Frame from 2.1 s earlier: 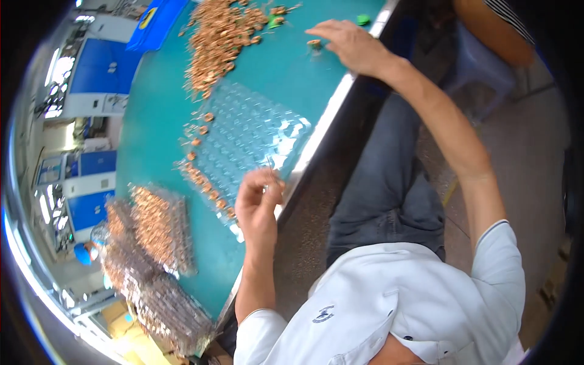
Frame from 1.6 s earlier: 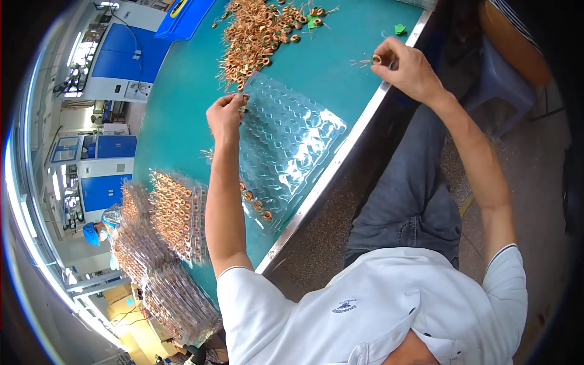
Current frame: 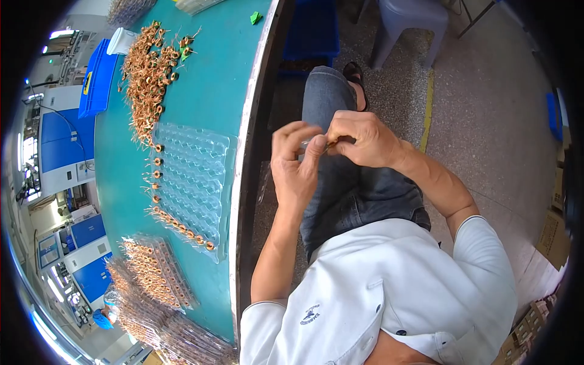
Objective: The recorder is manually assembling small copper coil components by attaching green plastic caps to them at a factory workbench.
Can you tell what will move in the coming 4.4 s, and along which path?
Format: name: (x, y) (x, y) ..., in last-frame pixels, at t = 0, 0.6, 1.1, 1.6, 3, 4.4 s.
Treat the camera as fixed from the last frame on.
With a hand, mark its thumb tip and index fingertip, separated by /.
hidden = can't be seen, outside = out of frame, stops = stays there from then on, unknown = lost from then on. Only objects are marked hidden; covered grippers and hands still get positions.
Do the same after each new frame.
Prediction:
copper coil with wire leads: (330, 143) (343, 125) (343, 142) (347, 138) (271, 175) hidden
left hand: (322, 139)/(316, 132) (331, 147)/(317, 125) (327, 147)/(322, 144) (324, 137)/(317, 131) (265, 185)/(267, 176) (202, 163)/(185, 149)
right hand: (331, 148)/(335, 140) (344, 121)/(341, 125) (341, 148)/(342, 139) (340, 147)/(344, 133) (244, 162)/(249, 159) (258, 131)/(246, 120)

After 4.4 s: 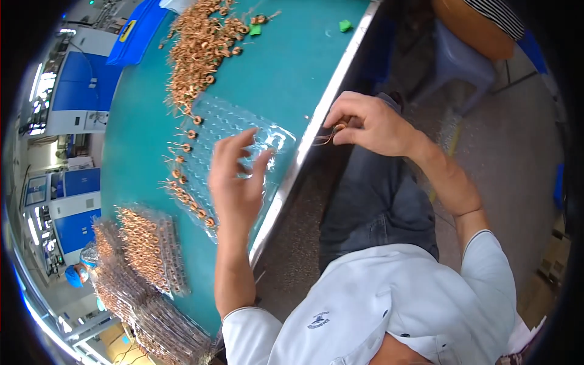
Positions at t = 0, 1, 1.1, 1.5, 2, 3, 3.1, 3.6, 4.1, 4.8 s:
copper coil with green tape: (340, 128) (397, 178) (398, 181) (401, 186) (399, 180) (387, 176) (390, 187) (334, 180) (178, 161) hidden
left hand: (270, 152)/(256, 132) (377, 180)/(372, 181) (376, 178)/(371, 176) (372, 180)/(378, 174) (388, 183)/(389, 172) (392, 182)/(391, 173) (395, 191)/(393, 184) (338, 185)/(337, 176) (181, 159)/(180, 159) (194, 108)/(192, 119)
right hand: (338, 140)/(330, 125) (397, 186)/(396, 172) (398, 187)/(397, 177) (400, 192)/(397, 181) (395, 193)/(395, 178) (402, 180)/(401, 165) (401, 173)/(395, 164) (336, 119)/(333, 125) (240, 60)/(240, 56) (348, 150)/(340, 146)

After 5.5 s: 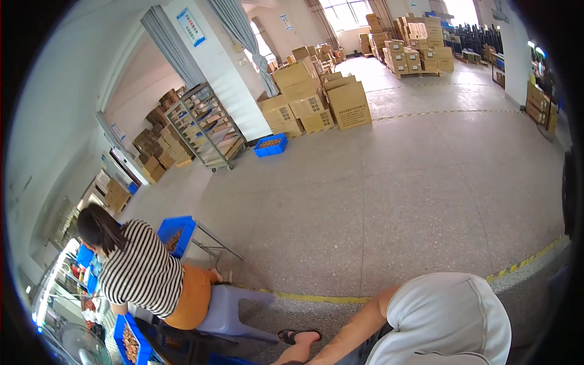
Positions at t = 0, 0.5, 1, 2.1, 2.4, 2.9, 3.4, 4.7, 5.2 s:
copper coil with green tape: hidden hidden (309, 351) outside outside outside outside hidden hidden
left hand: outside (295, 348)/(294, 352) (306, 360)/(311, 358) outside outside outside outside unknown
right hand: outside (301, 344)/(300, 345) (313, 352)/(310, 348) outside outside outside outside outside outside

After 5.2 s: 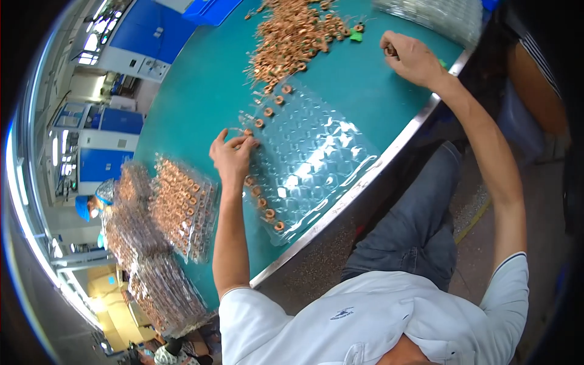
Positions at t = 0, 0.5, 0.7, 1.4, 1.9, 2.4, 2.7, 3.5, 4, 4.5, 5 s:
copper coil with green tape: (391, 51) (446, 190) (460, 214) (486, 224) (475, 228) (471, 229) (475, 228) (468, 228) (465, 235) (474, 228) (460, 231)
left hand: (250, 140)/(247, 140) (422, 204)/(418, 180) (438, 218)/(437, 205) (445, 216)/(441, 198) (448, 224)/(450, 227) (451, 223)/(448, 222) (452, 212)/(451, 212) (447, 222)/(448, 218) (445, 223)/(447, 220) (459, 228)/(456, 213) (449, 229)/(449, 221)
right hand: (388, 53)/(385, 44) (427, 190)/(431, 173) (444, 214)/(445, 203) (467, 223)/(472, 211) (453, 229)/(461, 217) (451, 227)/(461, 219) (457, 224)/(460, 219) (448, 226)/(456, 211) (446, 233)/(453, 224) (456, 223)/(461, 217) (459, 220)/(457, 212)

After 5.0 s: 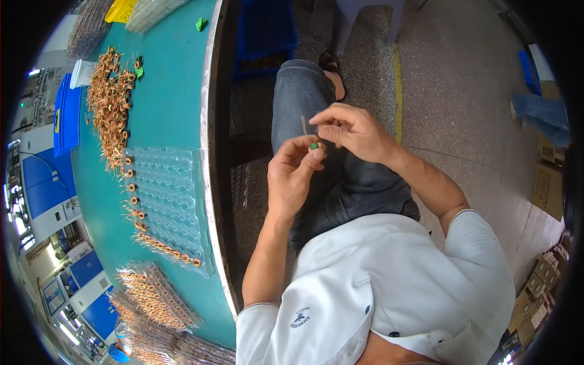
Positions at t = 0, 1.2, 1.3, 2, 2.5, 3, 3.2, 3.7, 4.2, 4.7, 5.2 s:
copper coil with green tape: (314, 146) (283, 193) (276, 200) (124, 245) (143, 231) hidden hidden hidden hidden hidden hidden
copper coil with green tape: (138, 64) (138, 64) (138, 64) (140, 57) (164, 66) (238, 149) (265, 154) (300, 142) (306, 138) (309, 148) (318, 129)
left hand: (319, 147)/(318, 138) (286, 197)/(284, 188) (280, 205)/(279, 195) (129, 247)/(130, 249) (141, 230)/(140, 232) (228, 174)/(220, 160) (254, 164)/(260, 160) (290, 152)/(278, 140) (278, 152)/(280, 148) (293, 151)/(290, 149) (287, 155)/(272, 138)
right hand: (321, 130)/(317, 123) (236, 68)/(237, 75) (214, 58)/(214, 64) (139, 62)/(140, 54) (157, 71)/(153, 68) (239, 160)/(228, 144) (267, 162)/(258, 151) (303, 147)/(298, 139) (307, 148)/(303, 134) (310, 159)/(306, 146) (320, 115)/(312, 131)

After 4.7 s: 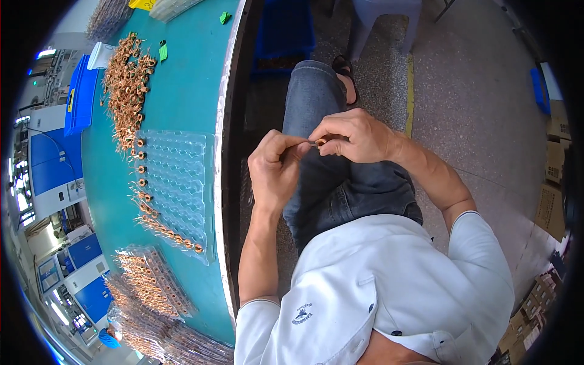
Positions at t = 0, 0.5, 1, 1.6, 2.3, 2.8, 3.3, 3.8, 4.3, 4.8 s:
copper coil with green tape: (320, 142) (332, 123) (329, 138) (327, 140) (312, 152) (309, 164) (219, 206) (169, 220) (148, 222) hidden
copper coil with green tape: hidden hidden hidden hidden hidden hidden hidden hidden (184, 58) (253, 107)
left hand: (305, 144)/(303, 142) (299, 147)/(286, 129) (316, 153)/(313, 148) (307, 138)/(306, 140) (323, 157)/(321, 146) (321, 168)/(320, 168) (252, 203)/(248, 202) (199, 221)/(200, 214) (149, 220)/(150, 220) (146, 219)/(138, 220)
right hand: (321, 153)/(318, 140) (333, 112)/(324, 126) (327, 130)/(319, 132) (322, 150)/(323, 138) (325, 144)/(319, 130) (319, 121)/(319, 125) (165, 75)/(166, 68) (140, 69)/(143, 63) (178, 62)/(183, 60) (252, 112)/(249, 105)

